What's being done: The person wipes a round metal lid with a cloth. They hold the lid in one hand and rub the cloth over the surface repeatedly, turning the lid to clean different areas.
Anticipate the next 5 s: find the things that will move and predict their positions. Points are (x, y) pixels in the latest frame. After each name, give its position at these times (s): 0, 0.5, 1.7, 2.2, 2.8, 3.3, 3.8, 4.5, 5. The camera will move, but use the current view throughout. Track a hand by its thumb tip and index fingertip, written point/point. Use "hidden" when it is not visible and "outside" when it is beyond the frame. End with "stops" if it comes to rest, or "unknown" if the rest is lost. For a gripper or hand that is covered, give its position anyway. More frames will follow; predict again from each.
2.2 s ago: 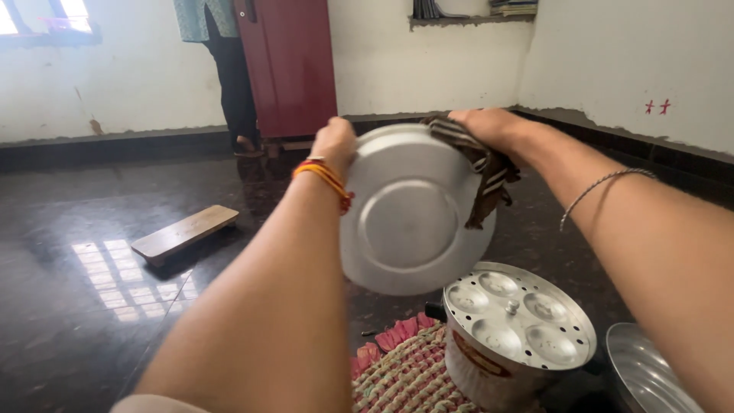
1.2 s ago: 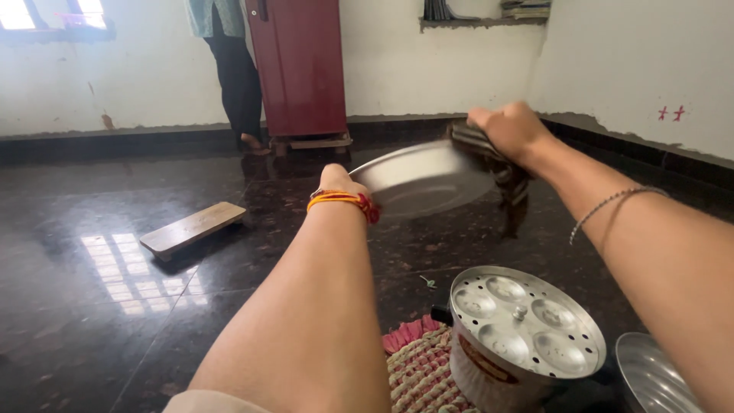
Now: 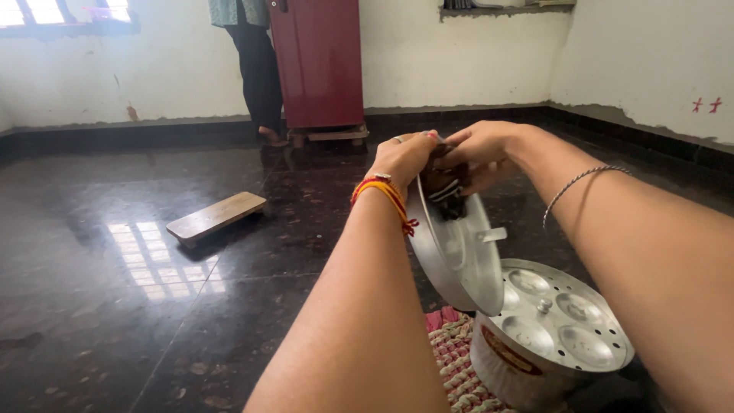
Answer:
round aluminium lid: (456, 243) (416, 175) (440, 182) (428, 151) (448, 189) (446, 174) (450, 152) (458, 160) (446, 166)
brown striped cloth: (444, 186) (423, 165) (411, 158) (450, 146) (435, 155) (435, 151) (472, 178) (438, 174) (462, 110)
left hand: (433, 129)/(428, 135) (358, 102)/(355, 127) (370, 92)/(389, 105) (362, 78)/(367, 98) (415, 76)/(415, 104) (405, 72)/(399, 97) (390, 77)/(388, 99) (375, 82)/(390, 109) (346, 118)/(370, 146)
right hand: (437, 165)/(430, 157) (415, 170)/(388, 160) (394, 143)/(382, 129) (451, 144)/(450, 122) (420, 124)/(403, 125) (415, 125)/(400, 115) (492, 173)/(480, 149) (436, 173)/(408, 172) (417, 133)/(424, 117)

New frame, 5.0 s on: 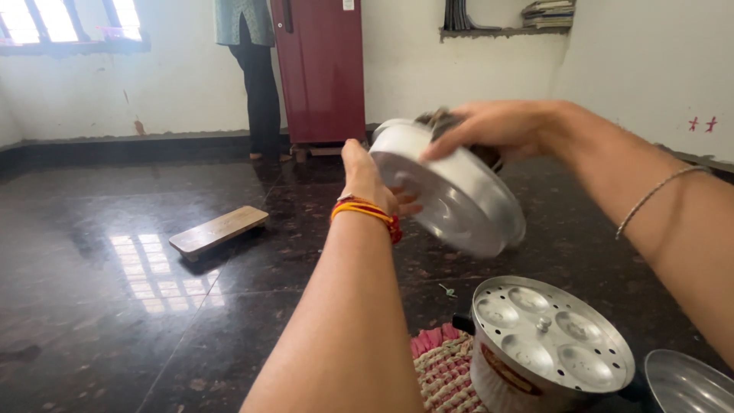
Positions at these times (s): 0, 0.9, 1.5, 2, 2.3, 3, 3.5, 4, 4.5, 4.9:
round aluminium lid: (450, 187) (452, 199) (420, 196) (458, 223) (437, 194) (442, 240) (445, 241) (389, 192) (434, 189) (424, 192)
brown striped cloth: (464, 135) (520, 139) (464, 213) (445, 177) (466, 226) (438, 180) (450, 184) (420, 204) (463, 128) (486, 152)
left hand: (353, 141)/(376, 166) (376, 143)/(390, 153) (368, 167)/(377, 169) (386, 165)/(395, 175) (377, 173)/(383, 185) (389, 146)/(384, 182) (374, 132)/(393, 177) (334, 176)/(359, 191) (361, 146)/(365, 166) (345, 124)/(354, 150)
right hand: (422, 157)/(428, 141) (492, 125)/(511, 118) (451, 215)/(439, 199) (420, 157)/(429, 141) (452, 216)/(439, 214) (423, 169)/(405, 141) (426, 154)/(441, 142) (393, 184)/(389, 168) (488, 79)/(475, 102) (485, 104)/(484, 134)

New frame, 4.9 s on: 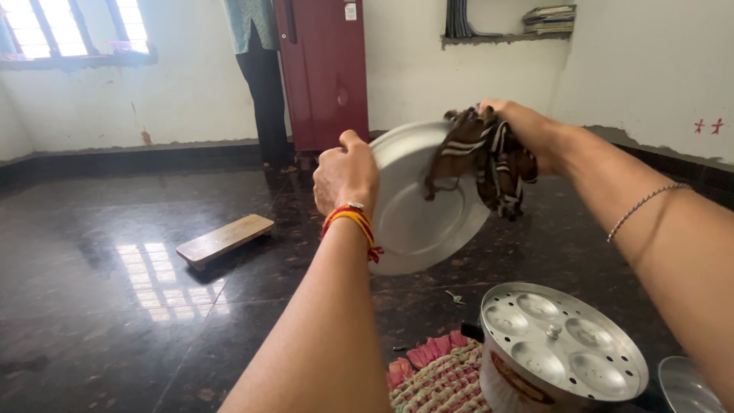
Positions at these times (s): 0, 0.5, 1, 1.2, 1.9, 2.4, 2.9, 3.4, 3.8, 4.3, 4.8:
round aluminium lid: (422, 197) (422, 213) (430, 230) (427, 231) (436, 209) (438, 176) (431, 192) (391, 220) (427, 160) (414, 167) (418, 145)
brown striped cloth: (484, 157) (464, 179) (490, 191) (465, 187) (459, 151) (538, 154) (489, 143) (423, 173) (456, 135) (413, 139) (505, 124)
left hand: (343, 130)/(351, 156) (410, 134)/(406, 170) (379, 142)/(372, 176) (382, 148)/(365, 177) (370, 127)/(376, 163) (354, 108)/(367, 136) (372, 95)/(360, 137) (379, 115)/(334, 151) (342, 93)/(379, 111) (347, 91)/(354, 157) (331, 67)/(354, 95)
right hand: (483, 109)/(482, 139) (440, 126)/(446, 160) (483, 155)/(492, 167) (437, 146)/(453, 148) (461, 108)/(467, 127) (540, 107)/(536, 127) (475, 94)/(485, 113) (421, 118)/(432, 120) (464, 128)/(472, 93) (384, 129)/(389, 80) (495, 118)/(519, 69)

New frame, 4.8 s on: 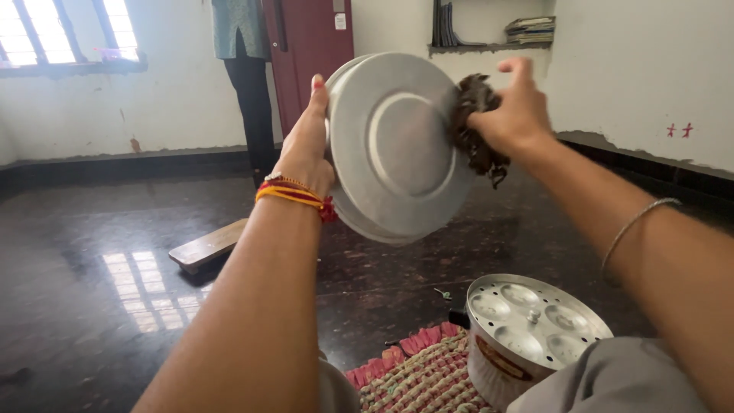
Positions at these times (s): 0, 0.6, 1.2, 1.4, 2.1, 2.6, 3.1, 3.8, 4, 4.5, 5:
round aluminium lid: (399, 147) (431, 176) (395, 126) (398, 127) (415, 117) (407, 149) (414, 177) (419, 156) (409, 172) (429, 181) (406, 178)
brown striped cloth: (478, 126) (460, 96) (428, 158) (432, 158) (500, 120) (547, 75) (412, 165) (431, 141) (436, 150) (483, 164) (386, 181)
left hand: (316, 76)/(340, 101) (374, 89)/(355, 135) (410, 87)/(379, 117) (409, 90)/(387, 111) (301, 100)/(347, 121) (306, 120)/(327, 148) (321, 133)/(322, 172) (376, 117)/(350, 102) (446, 143)/(430, 126) (475, 171)/(501, 148) (363, 146)/(377, 126)
right hand: (469, 121)/(489, 76) (467, 87)/(459, 56) (453, 75)/(435, 112) (451, 91)/(441, 111) (495, 72)/(469, 75) (515, 78)/(548, 44) (452, 159)/(438, 138) (490, 100)/(480, 116) (473, 98)/(465, 114) (503, 84)/(485, 114) (464, 73)/(457, 103)

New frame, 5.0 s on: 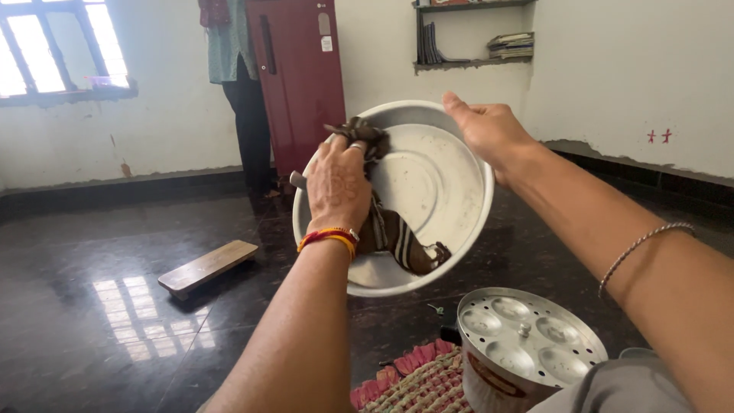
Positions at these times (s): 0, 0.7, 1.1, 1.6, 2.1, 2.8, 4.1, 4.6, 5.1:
round aluminium lid: (396, 197) (423, 165) (385, 181) (400, 172) (431, 152) (372, 185) (394, 189) (429, 145) (445, 128)
brown striped cloth: (376, 201) (464, 162) (419, 149) (364, 164) (466, 160) (401, 159) (406, 136) (471, 157) (443, 154)
left hand: (353, 167)/(366, 148) (474, 196)/(498, 172) (413, 148)/(427, 134) (351, 156)/(348, 150) (447, 173)/(459, 164) (404, 137)/(405, 110) (432, 144)/(413, 125) (519, 172)/(507, 183) (436, 139)/(415, 161)
right hand: (447, 96)/(443, 124) (514, 98)/(499, 119) (464, 93)/(457, 125) (483, 97)/(479, 123) (536, 101)/(526, 130) (458, 100)/(452, 131) (465, 99)/(445, 124) (532, 99)/(528, 126) (557, 105)/(533, 120)

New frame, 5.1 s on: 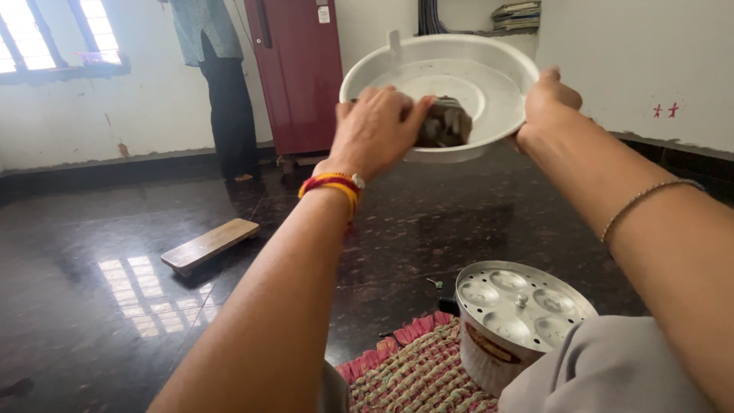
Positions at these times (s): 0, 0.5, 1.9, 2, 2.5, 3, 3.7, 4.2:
round aluminium lid: (442, 98) (405, 100) (424, 168) (426, 172) (416, 199) (425, 206) (384, 158) (420, 208)
brown striped cloth: (438, 122) (371, 122) (368, 158) (370, 161) (370, 179) (405, 166) (395, 186) (377, 160)
left hand: (431, 105)/(410, 129) (347, 138)/(334, 98) (317, 112)/(356, 134) (311, 108)/(361, 134) (320, 124)/(350, 151) (363, 96)/(349, 145) (300, 96)/(296, 150) (367, 96)/(351, 138)
right hand: (557, 70)/(532, 88) (506, 24)/(483, 58) (492, 96)/(488, 121) (489, 98)/(484, 122) (354, 194)/(332, 147) (402, 156)/(379, 126) (419, 184)/(393, 174) (397, 148)/(374, 132)

